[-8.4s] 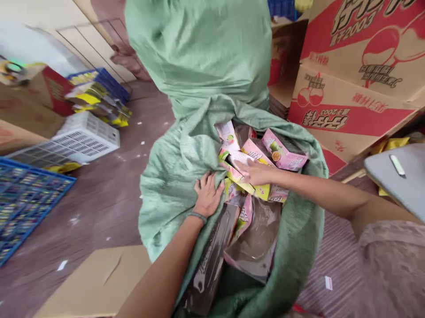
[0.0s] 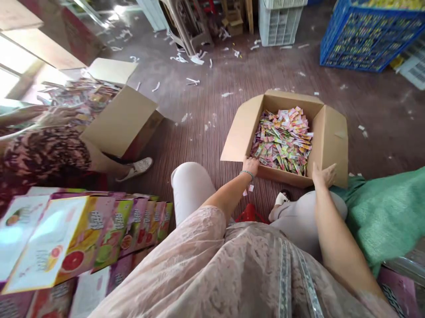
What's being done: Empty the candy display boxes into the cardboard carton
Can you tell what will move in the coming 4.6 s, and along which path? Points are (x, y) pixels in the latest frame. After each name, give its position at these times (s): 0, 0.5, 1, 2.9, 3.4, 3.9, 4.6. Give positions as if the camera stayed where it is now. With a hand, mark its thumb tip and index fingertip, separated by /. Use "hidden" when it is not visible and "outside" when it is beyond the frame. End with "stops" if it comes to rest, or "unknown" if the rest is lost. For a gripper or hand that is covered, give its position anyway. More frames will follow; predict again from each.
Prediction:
open cardboard carton of candy packets: (284, 141) (278, 138) (226, 156) (212, 165) (207, 169) (210, 175) (215, 191)
red plastic stool: (250, 215) (250, 215) (250, 215) hidden (224, 260) (224, 260) hidden
left hand: (256, 166)/(257, 165) (249, 167)/(251, 169) (218, 199)/(215, 196) (184, 203)/(184, 196) (186, 199)/(186, 193) (179, 208)/(180, 203) (133, 223)/(99, 221)
right hand: (314, 162)/(331, 163) (311, 165)/(314, 167) (261, 160)/(265, 163) unknown

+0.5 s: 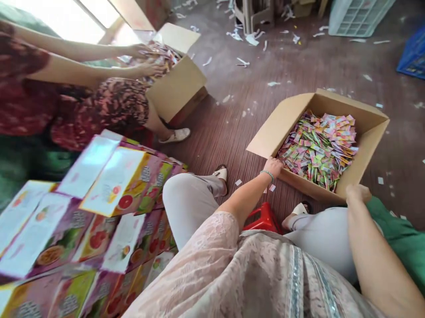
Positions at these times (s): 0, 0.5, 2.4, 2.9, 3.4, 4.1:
open cardboard carton of candy packets: (321, 148) (259, 151) (243, 155) (240, 159) (238, 163) (239, 180)
red plastic stool: (262, 220) (262, 220) hidden (233, 248) (233, 248) hidden
left hand: (279, 168)/(280, 170) (240, 189)/(237, 185) (210, 183)/(211, 176) (213, 179)/(213, 173) (204, 185)/(205, 181) (170, 188)/(146, 177)
right hand: (350, 188)/(351, 191) (293, 165)/(295, 169) unknown

